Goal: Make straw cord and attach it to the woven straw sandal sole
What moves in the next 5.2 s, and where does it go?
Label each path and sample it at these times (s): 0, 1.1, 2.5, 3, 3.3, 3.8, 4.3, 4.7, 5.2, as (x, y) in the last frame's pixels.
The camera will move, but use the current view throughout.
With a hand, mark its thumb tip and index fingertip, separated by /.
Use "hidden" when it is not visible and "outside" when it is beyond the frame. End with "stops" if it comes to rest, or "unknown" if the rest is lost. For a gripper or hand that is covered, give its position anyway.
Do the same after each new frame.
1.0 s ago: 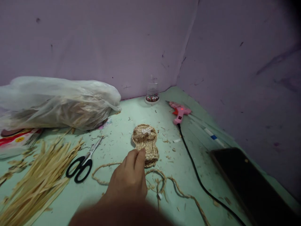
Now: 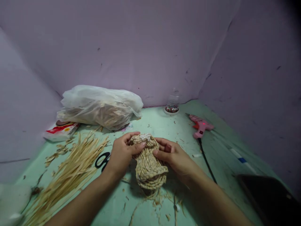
woven straw sandal sole: (149, 163) (152, 168) (157, 140) stops
twisted straw cord: (158, 201) (158, 201) (175, 199) (132, 206) (130, 202) (139, 195) (140, 201) (142, 205) (145, 206)
left hand: (148, 144)/(141, 135) (149, 154)/(145, 139) (161, 188)/(166, 182) (144, 148)/(142, 149) (139, 145)/(137, 146) (142, 147)/(140, 140) (146, 147)/(145, 155) (145, 150)/(148, 153) (152, 159)/(147, 163)
right hand: (151, 153)/(147, 140) (152, 159)/(151, 143) unknown

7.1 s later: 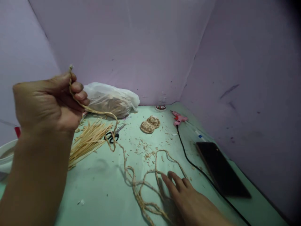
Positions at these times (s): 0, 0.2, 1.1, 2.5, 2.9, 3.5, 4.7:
woven straw sandal sole: (150, 125) (150, 125) (150, 125) (150, 125) (150, 125) (146, 130) (142, 114)
twisted straw cord: (133, 179) (147, 173) (156, 105) (129, 153) (122, 143) (135, 146) (132, 137)
left hand: (72, 78)/(71, 76) (79, 83)/(80, 80) (99, 83)/(100, 83) (106, 98)/(100, 101) (131, 113)/(126, 116) (144, 119)/(143, 121) (139, 109)/(136, 112)
right hand: (182, 218)/(160, 180) (186, 190)/(178, 192) (171, 117)/(167, 113) (152, 146)/(154, 132) unknown

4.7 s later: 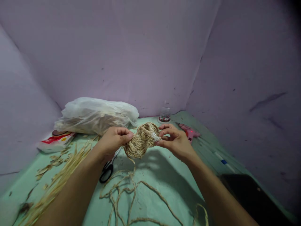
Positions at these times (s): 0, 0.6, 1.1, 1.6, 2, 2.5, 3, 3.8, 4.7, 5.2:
woven straw sandal sole: (142, 140) (143, 141) (146, 140) (150, 139) (152, 139) (151, 142) (160, 145) stops
twisted straw cord: (128, 190) (128, 189) (131, 188) (134, 185) (135, 184) (135, 183) (132, 195) (130, 195) (135, 187) (135, 186)
left hand: (137, 136)/(133, 139) (138, 136)/(135, 139) (141, 138)/(138, 142) (144, 139)/(140, 143) (146, 141)/(142, 144) (142, 139)/(138, 141) (149, 143)/(142, 148) (143, 138)/(140, 137) (147, 158)/(146, 155) (147, 153)/(145, 151)
right hand: (155, 144)/(160, 139) (157, 142)/(162, 138) (158, 137)/(159, 130) (155, 136)/(159, 122) (155, 136)/(158, 123) (154, 138)/(156, 128) (148, 143)/(143, 140) (148, 141)/(147, 140) (137, 159)/(137, 158) (140, 155)/(141, 153)

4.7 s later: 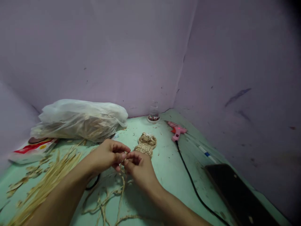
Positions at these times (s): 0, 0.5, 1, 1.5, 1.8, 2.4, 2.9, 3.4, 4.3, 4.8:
woven straw sandal sole: (146, 145) (146, 145) (146, 145) (146, 145) (146, 145) (146, 145) (146, 145) (142, 153) (146, 154) (146, 154)
twisted straw cord: (120, 190) (120, 189) (116, 195) (117, 196) (120, 193) (123, 193) (139, 197) stops
left hand: (132, 159)/(132, 156) (133, 154)/(131, 151) (132, 151)/(129, 149) (133, 150)/(129, 148) (132, 153)/(130, 150) (135, 150)/(133, 150) (138, 157)/(144, 157) (147, 166)/(146, 175) (146, 145)/(142, 142) (146, 145)/(141, 142)
right hand: (123, 161)/(123, 160) (126, 157)/(127, 154) (125, 159)/(125, 157) (126, 157)/(123, 156) (125, 158)/(123, 157) (126, 159)/(124, 160) (152, 150)/(155, 148) (151, 150)/(153, 150) (151, 152)/(151, 154) (151, 155)/(152, 156)

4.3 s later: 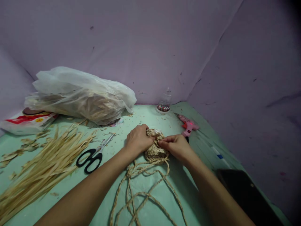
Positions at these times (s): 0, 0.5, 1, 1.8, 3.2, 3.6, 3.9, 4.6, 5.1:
twisted straw cord: (143, 188) (143, 189) (143, 190) (144, 187) (166, 180) (154, 194) (161, 195) stops
left hand: (154, 136)/(149, 132) (153, 136)/(148, 132) (156, 145)/(152, 146) (152, 144)/(151, 145) (151, 156)/(151, 160) (146, 165)/(147, 164) (144, 158)/(149, 157) stops
right hand: (159, 144)/(158, 146) (158, 147)/(160, 148) (158, 146)/(159, 148) (157, 146)/(159, 148) (189, 166)/(190, 163) outside/(204, 213) (186, 208)/(187, 202) (186, 206)/(187, 201) (185, 205)/(188, 200)

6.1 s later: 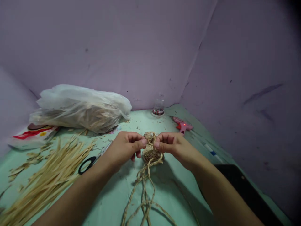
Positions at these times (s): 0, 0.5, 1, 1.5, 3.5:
twisted straw cord: (146, 182) (144, 213) (146, 218) (144, 206) (141, 209)
left hand: (149, 142)/(147, 146) (151, 144)/(142, 143) (138, 135)/(129, 141) (135, 145)/(136, 131) (138, 138)/(134, 139)
right hand: (152, 144)/(157, 147) (146, 153)/(153, 150) (145, 150)/(141, 152) (146, 147)/(144, 150) (137, 164)/(141, 165)

